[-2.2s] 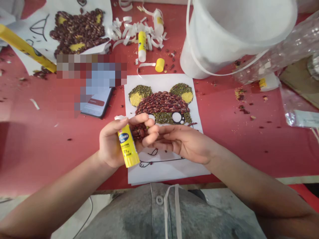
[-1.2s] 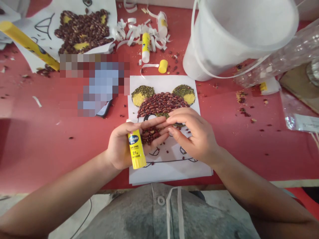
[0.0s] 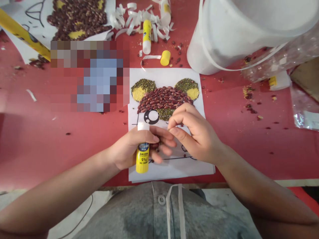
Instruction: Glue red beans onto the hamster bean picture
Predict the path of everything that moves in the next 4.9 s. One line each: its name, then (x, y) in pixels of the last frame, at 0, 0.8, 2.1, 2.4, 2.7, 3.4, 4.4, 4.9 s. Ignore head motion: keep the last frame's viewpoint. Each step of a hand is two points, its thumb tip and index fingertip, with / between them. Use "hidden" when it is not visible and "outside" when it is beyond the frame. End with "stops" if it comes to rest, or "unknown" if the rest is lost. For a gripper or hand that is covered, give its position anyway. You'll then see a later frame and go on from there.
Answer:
open yellow glue stick: (143, 149) (147, 155) (144, 157) (143, 157) (143, 156) (140, 149) (139, 126) (142, 115)
hamster bean picture: (168, 121) (168, 121) (168, 121) (168, 121) (168, 121) (168, 121) (159, 99) (163, 93)
white plastic bucket: (244, 28) (244, 28) (244, 28) (244, 28) (244, 28) (244, 28) outside outside
left hand: (160, 141)/(172, 139) (178, 159)/(154, 170) (173, 164)/(152, 168) (172, 162)/(152, 167) (171, 161)/(152, 161) (168, 153)/(150, 156) (166, 131)/(146, 130) (170, 116)/(151, 119)
right hand: (172, 128)/(171, 133) (160, 134)/(163, 142) (159, 135)/(160, 142) (159, 137)/(160, 144) (163, 139)/(164, 145) (201, 82)/(198, 87) (190, 59)/(189, 66) (192, 67)/(191, 71)

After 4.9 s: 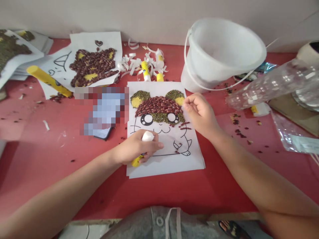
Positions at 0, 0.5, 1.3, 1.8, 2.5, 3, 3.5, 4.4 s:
open yellow glue stick: (144, 146) (149, 146) (148, 146) (148, 146) (148, 146) (150, 145) stops
left hand: (168, 148)/(151, 150) (170, 151)/(153, 153) (167, 152)/(152, 154) (168, 153)/(152, 155) (168, 153)/(153, 154) (168, 153)/(154, 155) (167, 152)/(157, 155) (166, 153)/(158, 156)
right hand: (184, 104)/(184, 107) (173, 121)/(172, 127) (188, 125)/(186, 128) (187, 125)/(186, 127) (184, 128)/(185, 131) (187, 119)/(187, 122) (156, 134)/(158, 140) (157, 138)/(159, 144)

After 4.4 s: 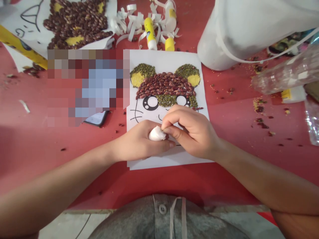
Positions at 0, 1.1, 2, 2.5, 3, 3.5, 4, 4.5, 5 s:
open yellow glue stick: (157, 135) (155, 136) (142, 134) (134, 129) (134, 131) (136, 136) (144, 137) (153, 134) (154, 135)
handful of red beans: hidden hidden hidden (151, 117) (151, 120) (155, 123) hidden hidden hidden
left hand: (174, 146)/(164, 149) (174, 148)/(156, 147) (167, 127)/(155, 134) (143, 100)/(168, 100) (143, 101)/(169, 104) (149, 111)/(160, 115) (169, 129)/(165, 132) (179, 142)/(161, 148) (177, 143)/(162, 148)
right hand: (165, 127)/(167, 135) (171, 102)/(171, 108) (174, 100)/(179, 102) (179, 102)/(181, 118) (175, 107)/(170, 114) (173, 110)/(170, 118) (169, 111)/(170, 117) (163, 120)/(163, 128) (162, 122)/(163, 130)

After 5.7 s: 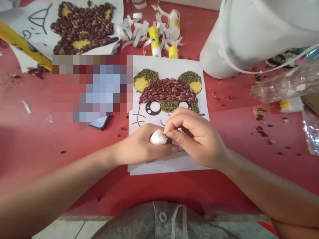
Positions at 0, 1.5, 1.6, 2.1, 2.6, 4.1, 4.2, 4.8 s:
open yellow glue stick: (157, 139) (155, 140) (155, 140) (153, 141) (153, 141) (150, 143) stops
left hand: (178, 150)/(165, 154) (184, 152)/(164, 154) (183, 153)/(164, 154) (182, 151)/(164, 153) (180, 151)/(163, 154) (180, 147)/(162, 149) stops
right hand: (166, 130)/(168, 138) (177, 110)/(177, 111) (177, 109)/(176, 110) (184, 110)/(172, 111) (188, 108)/(175, 106) (190, 105)/(176, 104) (183, 105)/(171, 99) (174, 110)/(162, 104)

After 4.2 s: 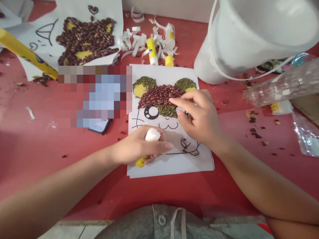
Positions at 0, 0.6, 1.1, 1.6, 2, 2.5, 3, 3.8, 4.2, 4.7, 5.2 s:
open yellow glue stick: (149, 146) (149, 146) (149, 146) (148, 145) (144, 142) (141, 143) (143, 147) (150, 145) (149, 145) (153, 145) (153, 145)
left hand: (176, 149)/(161, 152) (176, 150)/(160, 153) (176, 150)/(161, 153) (176, 151)/(160, 152) (161, 125)/(174, 128) (152, 116)/(174, 119) (154, 120)/(175, 124) (176, 134)/(170, 139) (172, 137)/(167, 142) (170, 151)/(170, 155) (171, 150)/(169, 154)
right hand: (180, 110)/(168, 104) (172, 114)/(160, 109) (173, 114)/(163, 112) (179, 112)/(168, 112) (186, 107)/(186, 111) (177, 122)/(181, 130) (168, 129)/(166, 133) (169, 124)/(171, 132) (167, 125)/(170, 133) (164, 131)/(165, 137) (167, 133)/(166, 139)

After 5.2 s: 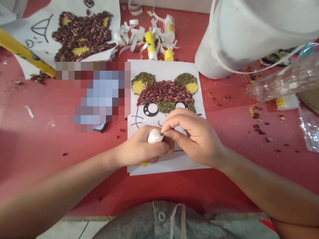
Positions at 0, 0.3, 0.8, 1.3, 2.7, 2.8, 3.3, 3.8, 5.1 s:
right hand: (166, 130)/(165, 137) (168, 131)/(165, 138) (169, 133)/(166, 140) (168, 129)/(170, 135) (166, 135)/(167, 139) (169, 130)/(170, 135) (181, 113)/(180, 117) (177, 113)/(177, 118) (178, 111)/(186, 111)

